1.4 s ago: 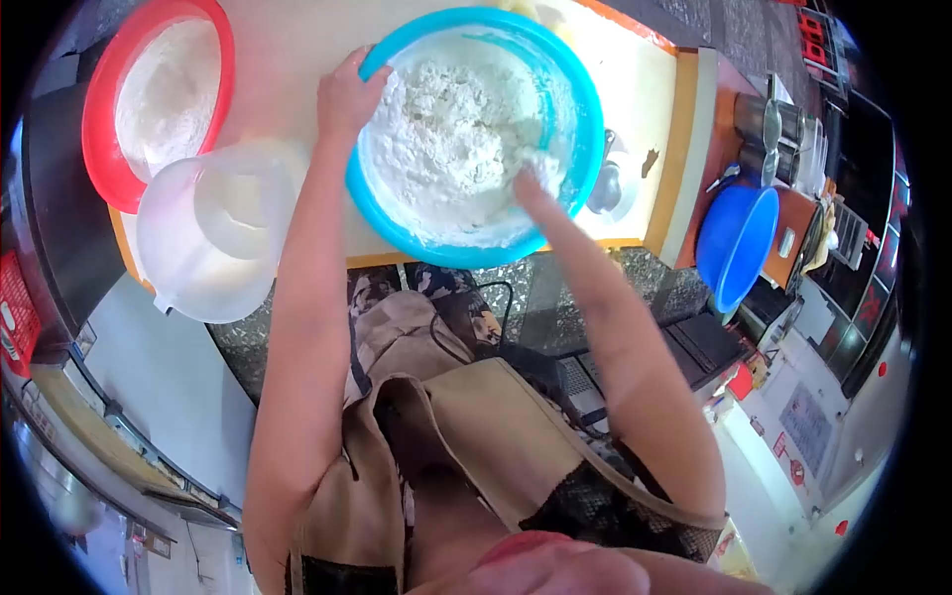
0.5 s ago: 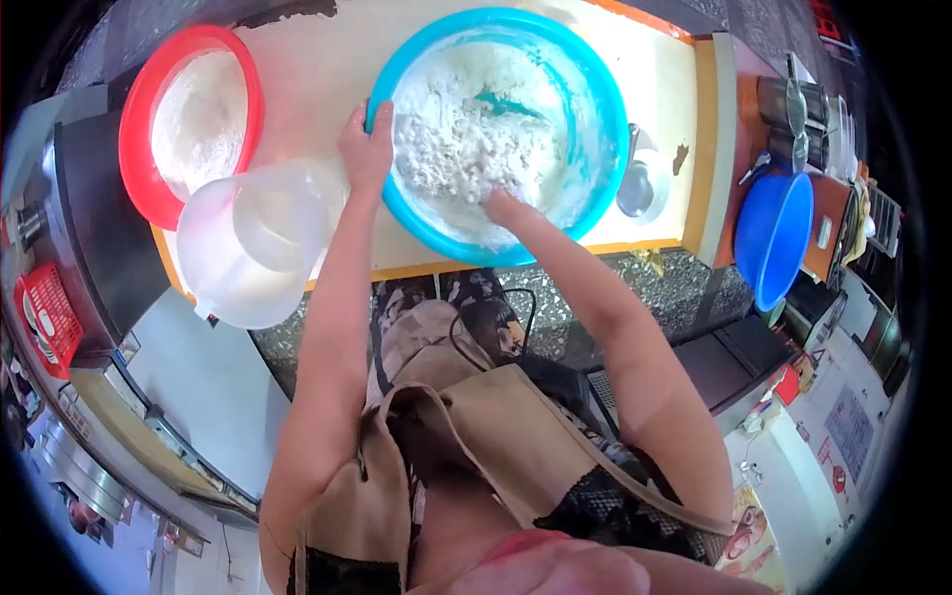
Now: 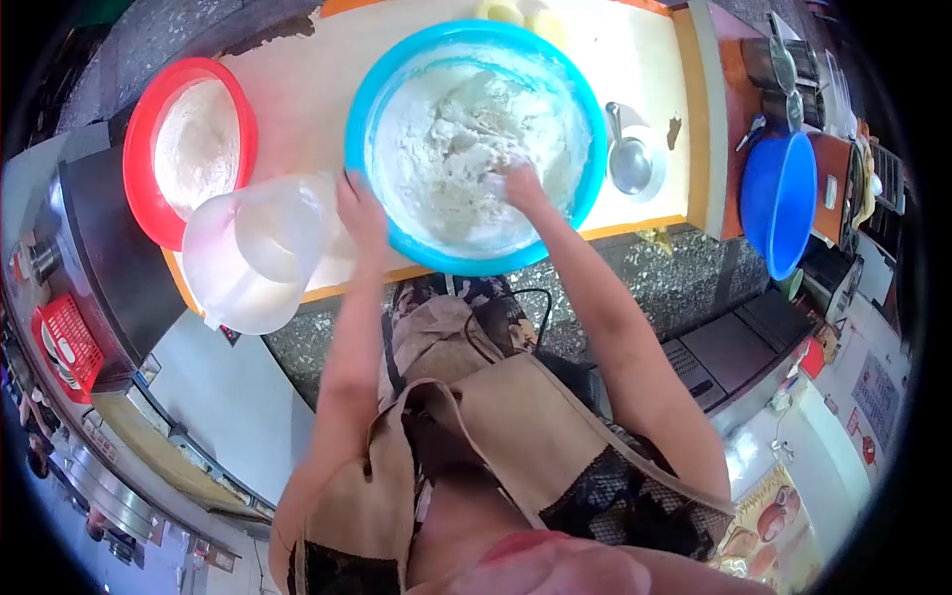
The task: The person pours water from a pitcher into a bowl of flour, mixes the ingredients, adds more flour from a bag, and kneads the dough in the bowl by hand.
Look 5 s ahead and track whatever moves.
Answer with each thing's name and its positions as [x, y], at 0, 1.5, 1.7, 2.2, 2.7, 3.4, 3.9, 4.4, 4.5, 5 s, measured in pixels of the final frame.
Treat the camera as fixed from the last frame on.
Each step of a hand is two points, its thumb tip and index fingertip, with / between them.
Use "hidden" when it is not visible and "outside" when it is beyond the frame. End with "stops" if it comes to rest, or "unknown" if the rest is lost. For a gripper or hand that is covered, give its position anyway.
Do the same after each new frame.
turquoise plastic mixing bowl: [476, 146] [472, 159] [473, 153] [475, 138] [475, 145] [480, 138] [481, 140] [491, 153] [488, 142] [495, 133]
left hand: [362, 173]/[359, 168] [358, 195]/[356, 190] [362, 135]/[352, 135] [363, 122]/[350, 122] [396, 223]/[380, 214] [364, 116]/[353, 113] [366, 133]/[357, 130] [371, 126]/[369, 121] [372, 113]/[369, 112] [378, 97]/[373, 97]
right hand: [491, 177]/[495, 165] [472, 168]/[483, 145] [503, 127]/[513, 114] [460, 194]/[464, 191] [470, 156]/[479, 145] [450, 135]/[447, 132] [483, 160]/[483, 159] [521, 88]/[513, 87] [486, 85]/[479, 82] [472, 166]/[476, 140]

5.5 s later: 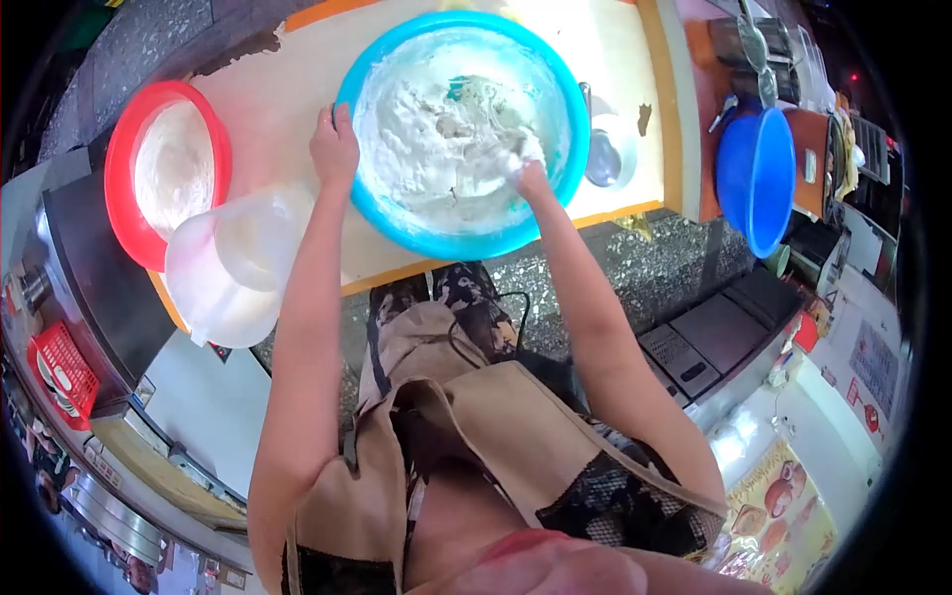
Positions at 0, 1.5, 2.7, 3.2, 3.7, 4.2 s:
white flour dough: [451, 141] [436, 146] [445, 157] [439, 167] [429, 130] [442, 143]
left hand: [342, 107]/[340, 106] [343, 106]/[338, 105] [378, 97]/[375, 94] [358, 105]/[367, 100] [336, 130]/[346, 127] [357, 108]/[347, 102]
right hand: [490, 149]/[498, 127] [473, 130]/[469, 130] [464, 79]/[468, 76] [439, 73]/[443, 82] [413, 199]/[395, 189] [516, 126]/[509, 120]

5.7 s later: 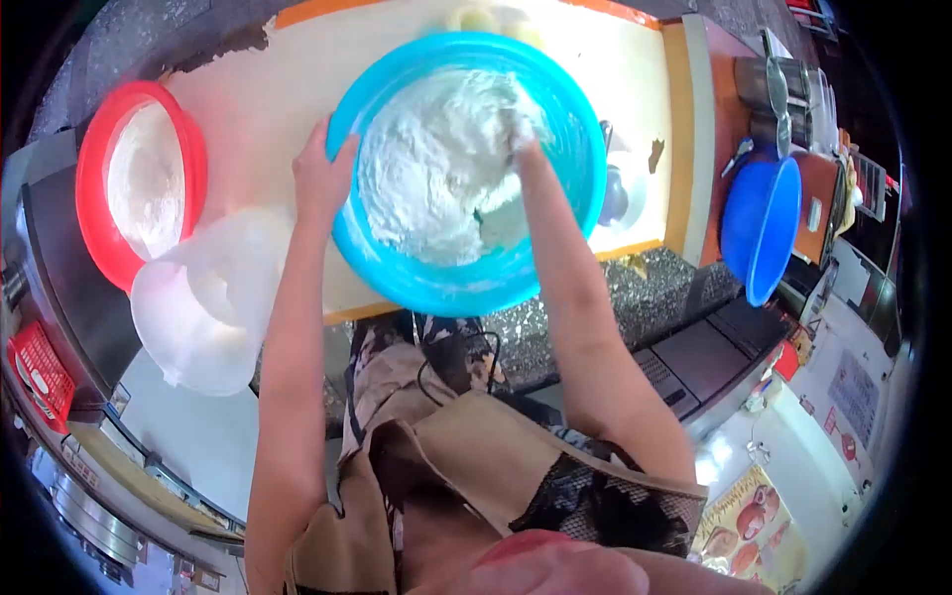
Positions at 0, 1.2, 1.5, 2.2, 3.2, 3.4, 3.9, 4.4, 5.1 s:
turquoise plastic mixing bowl: [466, 174] [445, 157] [450, 158] [446, 161] [450, 162] [445, 157] [444, 161] stops
white flour dough: [443, 161] [426, 150] [430, 166] [427, 160] [422, 160] [424, 155] [431, 164] [421, 168] [426, 173]
left hand: [352, 135]/[333, 117] [317, 179]/[305, 164] [318, 137]/[311, 125] [316, 204]/[314, 188] [307, 160]/[308, 141] [314, 209]/[317, 193] [320, 102]/[325, 99] [311, 195]/[302, 177] [321, 108]/[317, 97]
right hand: [504, 106]/[493, 101] [424, 71]/[426, 74] [413, 221]/[414, 182] [440, 116]/[454, 89] [444, 211]/[443, 162] [425, 68]/[423, 57] [417, 202]/[423, 188] [435, 91]/[456, 66] [415, 222]/[410, 204]

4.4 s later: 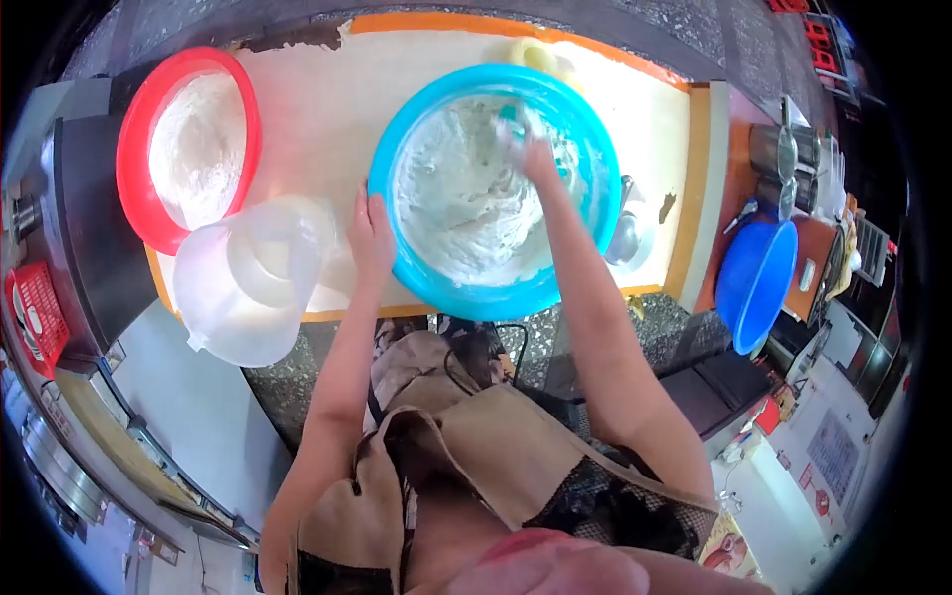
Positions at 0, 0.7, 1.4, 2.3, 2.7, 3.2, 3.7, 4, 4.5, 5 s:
white flour dough: [469, 190] [467, 195] [459, 197] [465, 210] [477, 211] [468, 207] [466, 208] [464, 195] stops
left hand: [375, 196]/[366, 179] [397, 121]/[392, 109] [383, 164]/[372, 140] [386, 151]/[375, 136] [424, 110]/[417, 94] [377, 235]/[378, 220] [374, 148]/[374, 140] [406, 98]/[404, 94] [374, 176]/[372, 168] [376, 169]/[373, 160]
right hand: [494, 126]/[513, 106] [451, 238]/[447, 220] [475, 107]/[479, 110] [421, 164]/[419, 153] [473, 258]/[464, 237] [502, 123]/[499, 122] [459, 257]/[435, 232] [464, 264]/[465, 249] [505, 127]/[493, 134] [457, 231]/[461, 232]

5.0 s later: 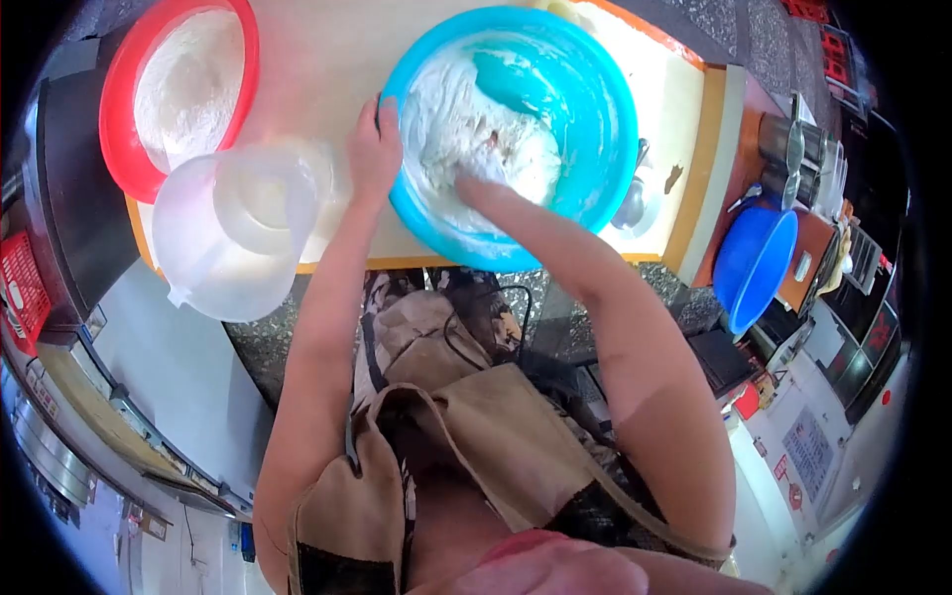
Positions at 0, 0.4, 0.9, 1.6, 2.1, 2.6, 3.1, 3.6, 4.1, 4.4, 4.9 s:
left hand: [389, 103]/[384, 96] [380, 82]/[379, 76] [398, 79]/[393, 76] [384, 138]/[383, 118] [401, 77]/[398, 69] [408, 66]/[406, 54] [381, 88]/[374, 78] [437, 33]/[429, 27] [379, 93]/[371, 85] [396, 59]/[388, 56] [368, 113]/[367, 105]
right hand: [461, 181]/[465, 183] [531, 157]/[536, 118] [465, 184]/[457, 152] [526, 137]/[546, 90] [468, 195]/[458, 162] [506, 216]/[504, 180] [434, 103]/[437, 93] [458, 178]/[455, 173] [454, 52]/[455, 50] [483, 195]/[473, 175] [521, 215]/[525, 157]

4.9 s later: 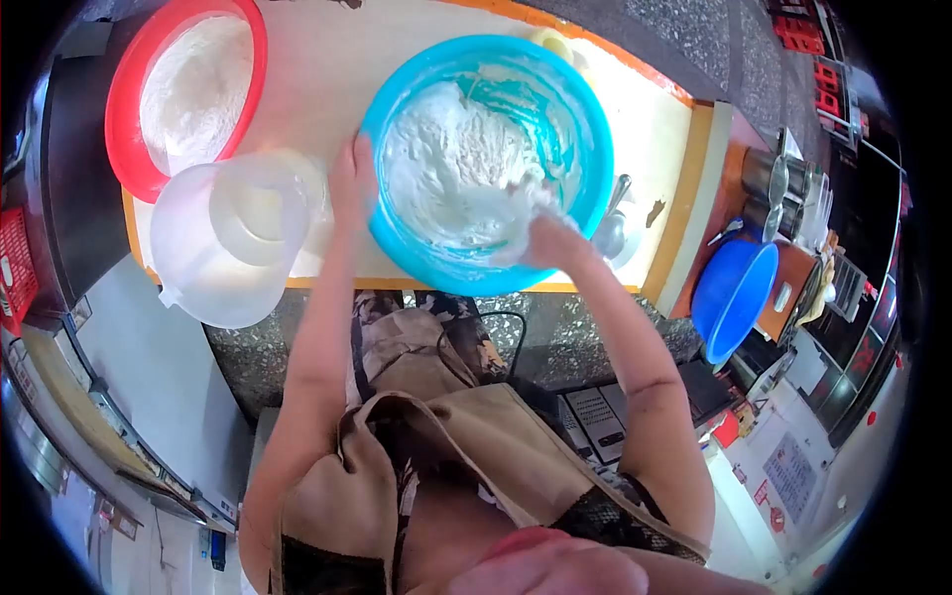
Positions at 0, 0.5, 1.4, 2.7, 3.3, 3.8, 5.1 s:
turquoise plastic mixing bowl: [486, 165] [481, 159] [474, 147] [483, 160] stops
white flour dough: [458, 167] [458, 169] [454, 171] [478, 172] [463, 172] [466, 183] [464, 175]
left hand: [364, 138]/[364, 129] [369, 100]/[364, 95] [355, 144]/[350, 134] [361, 128]/[357, 123] [361, 159]/[347, 141] [366, 126]/[364, 123] [376, 144]/[363, 120]
right hand: [503, 244]/[510, 189] [430, 194]/[423, 169] [390, 112]/[410, 101] [434, 232]/[418, 203] [476, 206]/[496, 143] [440, 249]/[422, 216] [516, 86]/[528, 95]

